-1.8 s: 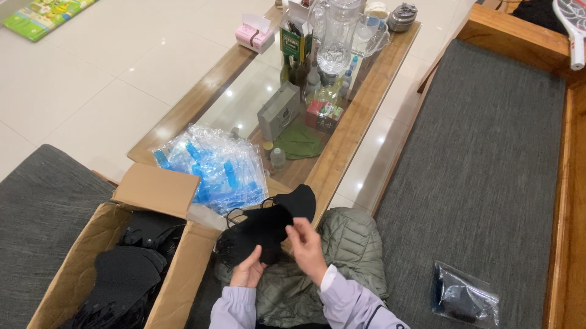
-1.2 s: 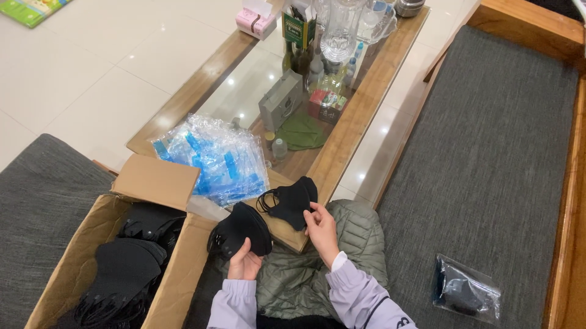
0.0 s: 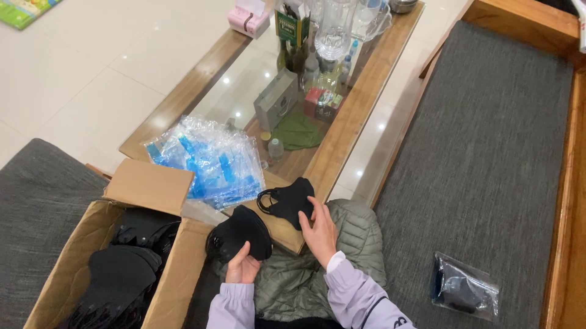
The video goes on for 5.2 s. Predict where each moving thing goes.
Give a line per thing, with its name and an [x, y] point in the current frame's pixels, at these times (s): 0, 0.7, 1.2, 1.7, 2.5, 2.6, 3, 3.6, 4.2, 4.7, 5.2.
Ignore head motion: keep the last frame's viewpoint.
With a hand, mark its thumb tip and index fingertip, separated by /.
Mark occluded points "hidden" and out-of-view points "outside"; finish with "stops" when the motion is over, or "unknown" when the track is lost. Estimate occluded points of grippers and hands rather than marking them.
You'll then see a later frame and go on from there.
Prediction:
black face mask: hidden hidden hidden hidden hidden hidden hidden [256, 227] [294, 198] stops
left hand: [248, 244]/[255, 231] [247, 239]/[257, 230] [258, 241]/[264, 234] [259, 241]/[263, 233] [258, 239]/[263, 236] [259, 239]/[262, 233] [259, 240]/[262, 233] [262, 243]/[264, 234] [249, 241]/[256, 228] [253, 241]/[261, 230] [256, 242]/[266, 236]
right hand: [302, 215]/[310, 199] [303, 215]/[309, 200] [272, 236]/[272, 212] [274, 238]/[273, 218] [272, 243]/[272, 234] [272, 243]/[272, 233] [271, 243]/[272, 233] [277, 238]/[277, 229] [312, 209]/[312, 208] [306, 211]/[319, 196] [291, 222]/[292, 201]

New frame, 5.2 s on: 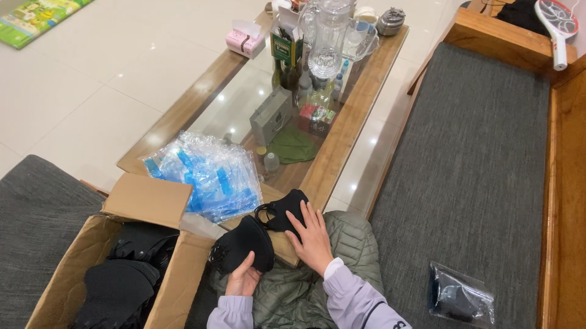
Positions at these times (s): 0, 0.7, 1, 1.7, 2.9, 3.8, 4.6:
black face mask: hidden hidden hidden hidden hidden [257, 234] [286, 211]
right hand: [287, 232]/[287, 211] [286, 232]/[287, 211] [287, 233]/[288, 212] [263, 241]/[264, 216] [262, 243]/[263, 236] [283, 235]/[284, 226] [298, 226]/[304, 210]

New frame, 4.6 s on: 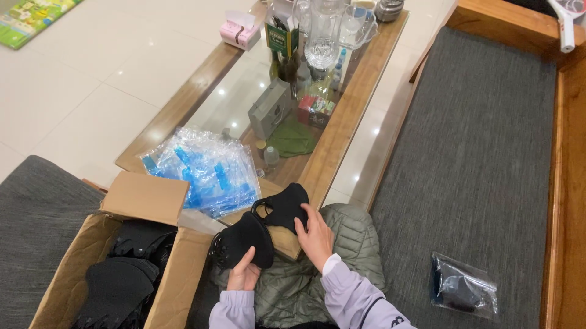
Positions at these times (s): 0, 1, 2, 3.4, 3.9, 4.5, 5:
right hand: [298, 221]/[303, 205] [299, 219]/[303, 204] [264, 246]/[264, 239] [301, 216]/[309, 198] [298, 219]/[302, 204] [298, 219]/[302, 204] [295, 217]/[297, 203]

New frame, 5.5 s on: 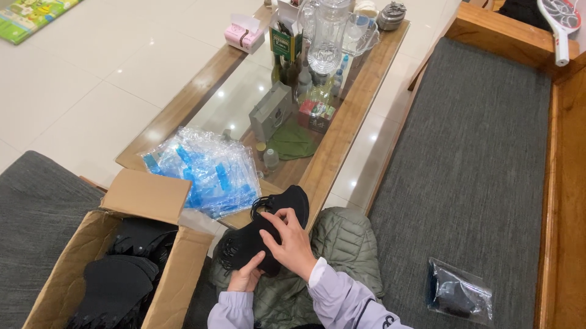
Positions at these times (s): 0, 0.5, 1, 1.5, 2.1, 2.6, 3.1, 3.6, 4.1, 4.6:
black face mask: hidden hidden hidden [251, 234] [286, 205] [286, 207] [286, 209] [286, 209] [288, 204] [288, 204]
left hand: [260, 255]/[263, 250] [263, 258]/[264, 251] [254, 250]/[256, 241] [259, 249]/[262, 238] [253, 249]/[256, 236] [254, 251]/[258, 238] [251, 251]/[256, 239] [252, 251]/[257, 241] [258, 254]/[261, 247] [261, 256]/[263, 247]
right hand: [264, 233]/[264, 215] [266, 233]/[265, 227] [264, 250]/[262, 242] [276, 235]/[271, 230] [301, 213]/[306, 204] [299, 217]/[302, 203] [298, 219]/[302, 205] [299, 218]/[302, 204] [277, 225]/[275, 210] [269, 234]/[265, 220]

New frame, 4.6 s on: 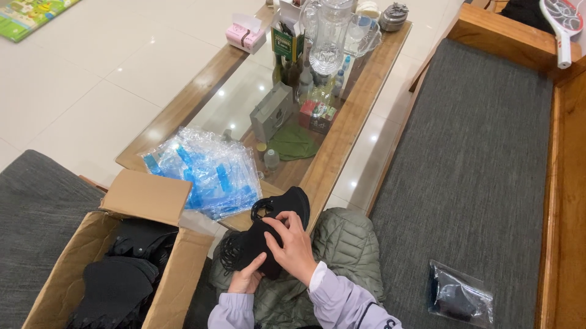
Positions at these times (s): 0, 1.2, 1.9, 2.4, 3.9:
stack of black face masks: [249, 249] [244, 238] [242, 239] stops
left hand: [261, 256]/[263, 247] [256, 247]/[256, 241] [251, 242]/[252, 232] [252, 250]/[257, 238] [252, 251]/[259, 246]
right hand: [269, 235]/[265, 220] [269, 245]/[269, 239] [300, 214]/[298, 211] [295, 221]/[303, 203] [294, 224]/[300, 207]

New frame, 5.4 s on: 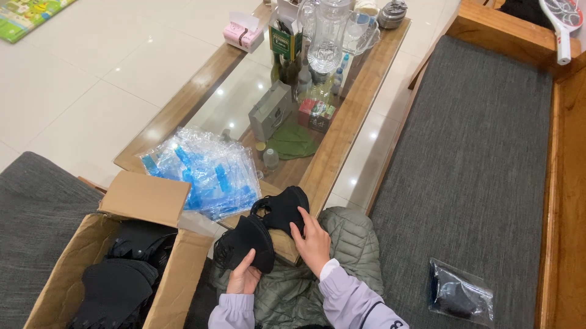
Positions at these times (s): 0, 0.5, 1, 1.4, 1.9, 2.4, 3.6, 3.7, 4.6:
right hand: [293, 226]/[300, 209] [294, 226]/[300, 209] [293, 227]/[300, 210] [293, 227]/[300, 209] [293, 226]/[300, 209] [293, 227]/[300, 209] [261, 239]/[258, 221] [261, 240]/[257, 222] [267, 248]/[266, 241]

